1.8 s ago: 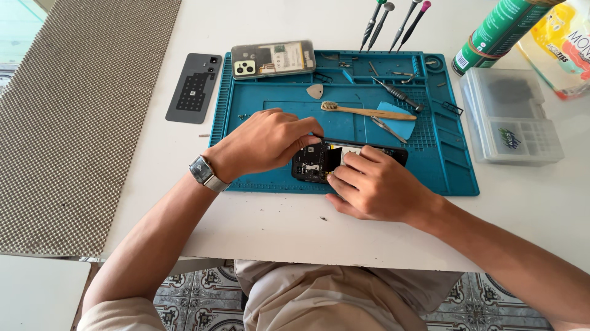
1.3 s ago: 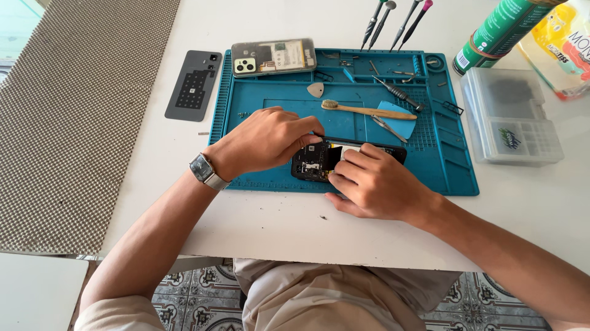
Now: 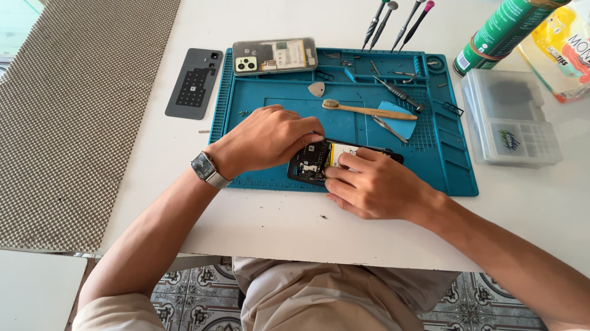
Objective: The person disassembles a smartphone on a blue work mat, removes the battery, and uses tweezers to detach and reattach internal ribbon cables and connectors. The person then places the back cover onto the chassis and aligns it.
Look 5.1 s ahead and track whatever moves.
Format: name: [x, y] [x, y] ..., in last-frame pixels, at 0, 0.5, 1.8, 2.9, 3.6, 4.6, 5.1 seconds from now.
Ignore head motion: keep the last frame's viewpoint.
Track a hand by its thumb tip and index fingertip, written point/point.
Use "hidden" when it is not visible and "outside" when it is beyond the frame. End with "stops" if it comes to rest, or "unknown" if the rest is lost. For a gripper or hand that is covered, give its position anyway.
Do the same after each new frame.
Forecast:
black plastic phone midframe: [346, 165] [342, 164] [377, 101] [367, 117] [341, 164] [345, 163] [346, 162]
left hand: [318, 138]/[313, 135] [316, 136]/[311, 134] [309, 180]/[313, 171] [314, 179]/[316, 172] [305, 195]/[323, 137] [308, 184]/[321, 137] [310, 182]/[317, 138]
right hand: [335, 200]/[337, 187] [326, 200]/[330, 182] [378, 144]/[394, 93] [367, 156]/[375, 103] [348, 198]/[345, 153] [357, 195]/[365, 164] [359, 193]/[349, 134]

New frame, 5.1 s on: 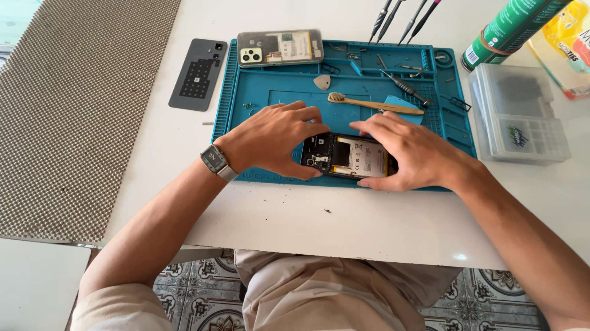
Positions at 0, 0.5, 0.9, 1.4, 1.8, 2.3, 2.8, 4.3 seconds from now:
right hand: [365, 187]/[356, 126] [365, 194]/[354, 135] [365, 189]/[356, 133] [364, 186]/[357, 137] [368, 185]/[357, 137] [369, 184]/[360, 130] [370, 187]/[367, 160] [354, 179]/[359, 174]

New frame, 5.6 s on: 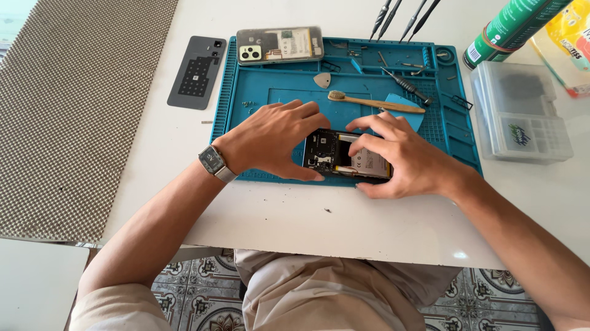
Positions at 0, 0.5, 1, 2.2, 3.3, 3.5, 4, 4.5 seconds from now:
left hand: [317, 178]/[320, 129] [317, 172]/[323, 123] [317, 172]/[324, 124] [317, 176]/[322, 127] [329, 175]/[337, 131] [329, 180]/[328, 156] [333, 184]/[339, 172] [334, 182]/[325, 174]
right hand: [363, 191]/[356, 158] [358, 187]/[352, 164] [349, 189]/[345, 173] [351, 189]/[351, 178] [376, 181]/[359, 127] [375, 185]/[356, 131] [373, 192]/[354, 136] [364, 183]/[368, 166]

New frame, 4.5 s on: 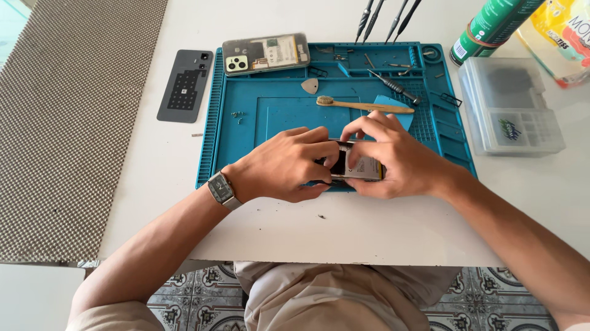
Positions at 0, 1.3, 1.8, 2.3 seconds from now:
right hand: [353, 188]/[357, 170] [350, 185]/[351, 179] [352, 201]/[347, 183] [352, 189]/[357, 185]

